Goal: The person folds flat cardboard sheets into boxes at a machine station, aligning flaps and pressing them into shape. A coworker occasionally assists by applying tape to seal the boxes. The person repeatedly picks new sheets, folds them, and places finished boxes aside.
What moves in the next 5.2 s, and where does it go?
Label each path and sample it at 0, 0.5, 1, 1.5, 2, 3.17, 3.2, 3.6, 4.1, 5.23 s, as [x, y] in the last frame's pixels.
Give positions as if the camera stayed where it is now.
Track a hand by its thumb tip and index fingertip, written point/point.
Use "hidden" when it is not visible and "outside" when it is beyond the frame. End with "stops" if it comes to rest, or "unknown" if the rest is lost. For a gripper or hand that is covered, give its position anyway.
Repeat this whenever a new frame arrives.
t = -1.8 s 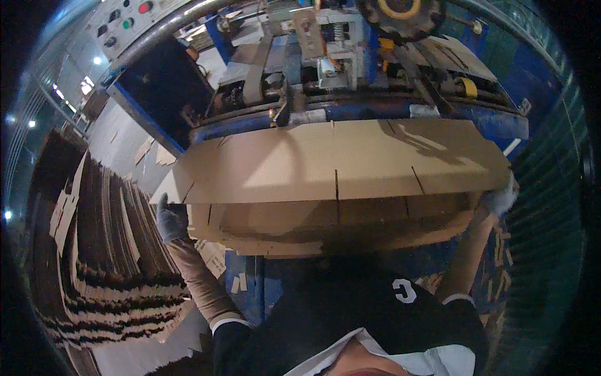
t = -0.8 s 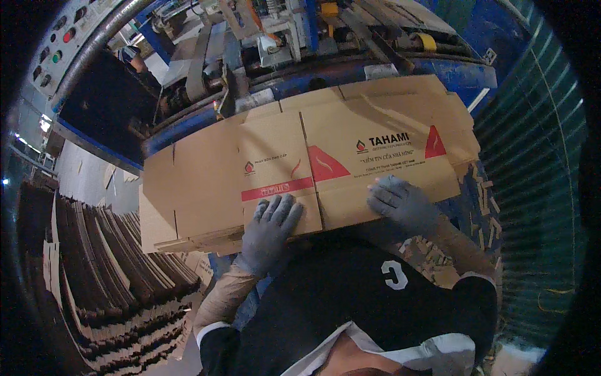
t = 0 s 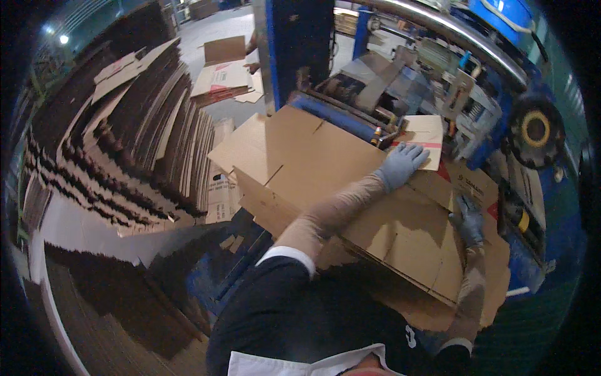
printed brown cardboard box blank: [446, 174] [448, 150] hidden hidden hidden hidden hidden hidden hidden hidden
printed brown cardboard box blank: [385, 211] [385, 211] [385, 211] [385, 211] [385, 211] [385, 211] [385, 211] [385, 211] [410, 218] [453, 267]
left hand: [414, 166]/[426, 149] [426, 182]/[435, 157] [446, 223]/[448, 220] [447, 216]/[447, 212] [446, 215]/[449, 213] [293, 328]/[288, 315] [282, 338]/[274, 325] [274, 252]/[246, 232] [299, 163]/[286, 156] [291, 195]/[295, 183]
right hand: [450, 216]/[459, 197] [461, 196]/[466, 189] [475, 219]/[478, 217] [474, 213]/[476, 212] [472, 209]/[473, 209] [407, 207]/[406, 202] [395, 214]/[396, 207] [481, 289]/[493, 292] [467, 297]/[473, 291] [497, 338]/[506, 330]

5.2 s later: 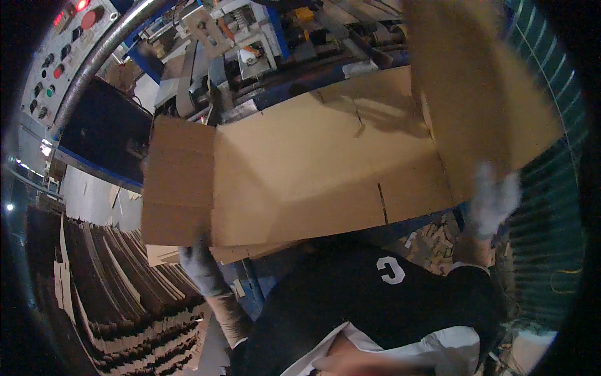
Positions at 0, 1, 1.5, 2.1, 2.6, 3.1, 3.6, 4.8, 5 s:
printed brown cardboard box blank: [343, 160] [302, 106] [300, 41] hidden hidden hidden hidden hidden hidden
printed brown cardboard box blank: hidden [297, 178] [297, 178] [295, 145] [305, 166] [318, 147] [296, 76] hidden hidden
left hand: [198, 239]/[192, 227] [245, 155]/[250, 134] [190, 170]/[169, 166] [136, 237]/[131, 244] [202, 236]/[195, 222] [264, 214]/[272, 188] [242, 120]/[232, 95] [152, 236]/[151, 226] [197, 234]/[189, 220]
right hand: [481, 162]/[484, 144] [341, 138]/[332, 122] [343, 115]/[347, 92] [447, 125]/[461, 120] [425, 189]/[421, 167] [367, 193]/[358, 172] [331, 98]/[329, 79] [471, 127]/[478, 110] [422, 186]/[424, 165]

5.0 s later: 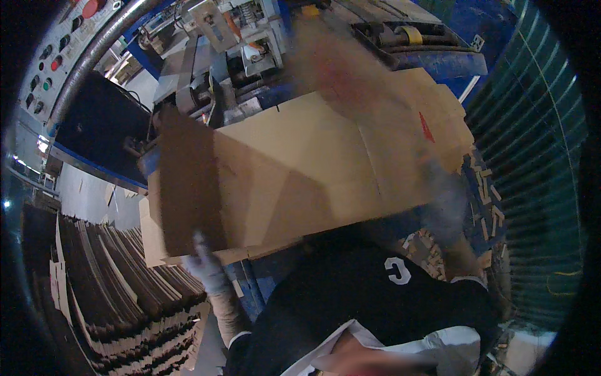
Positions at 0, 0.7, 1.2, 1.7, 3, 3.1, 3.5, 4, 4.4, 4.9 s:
printed brown cardboard box blank: [310, 164] [315, 117] [301, 76] hidden hidden hidden hidden hidden hidden hidden
printed brown cardboard box blank: hidden [321, 169] [321, 169] [327, 137] [372, 135] [380, 160] [325, 171] [316, 164] [315, 156] [309, 95]
left hand: [199, 236]/[190, 222] [259, 169]/[265, 143] [249, 111]/[241, 87] [162, 240]/[164, 246] [164, 238]/[159, 229] [168, 239]/[159, 230] [263, 235]/[271, 207] [266, 230]/[279, 204] [266, 216]/[275, 193] [251, 145]/[259, 122]
right hand: [429, 190]/[432, 170] [373, 151]/[361, 136] [337, 94]/[331, 79] [437, 137]/[458, 137] [510, 186]/[514, 176] [518, 192]/[526, 183] [361, 221]/[349, 206] [354, 212]/[346, 190] [374, 199]/[367, 164] [359, 129]/[356, 93]

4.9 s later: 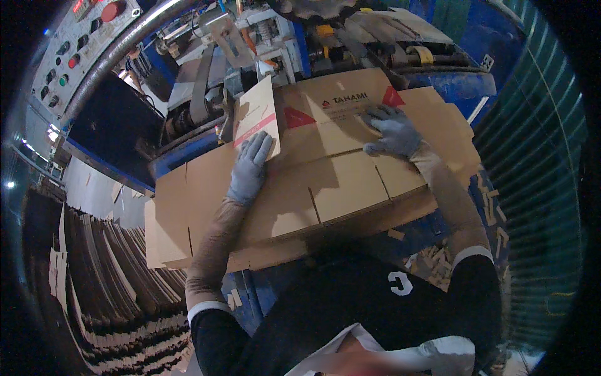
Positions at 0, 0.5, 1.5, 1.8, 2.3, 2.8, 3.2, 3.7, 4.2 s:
printed brown cardboard box blank: [319, 115] [310, 60] hidden hidden hidden hidden hidden hidden hidden
printed brown cardboard box blank: [315, 183] [315, 183] [327, 186] [333, 185] [326, 175] [325, 173] [323, 175] [322, 172] [322, 145]
left hand: [261, 160]/[270, 138] [205, 175]/[175, 171] [164, 245]/[160, 233] [279, 243]/[282, 220] [278, 229]/[272, 199] [258, 200]/[238, 177] [259, 199]/[239, 176] [265, 199]/[242, 174] [256, 190]/[259, 161]
right hand: [366, 149]/[365, 114] [385, 134]/[397, 118] [495, 168]/[510, 150] [380, 240]/[362, 232] [381, 198]/[377, 179] [421, 133]/[422, 133] [429, 141]/[429, 135] [414, 138]/[419, 123] [416, 177]/[412, 147]

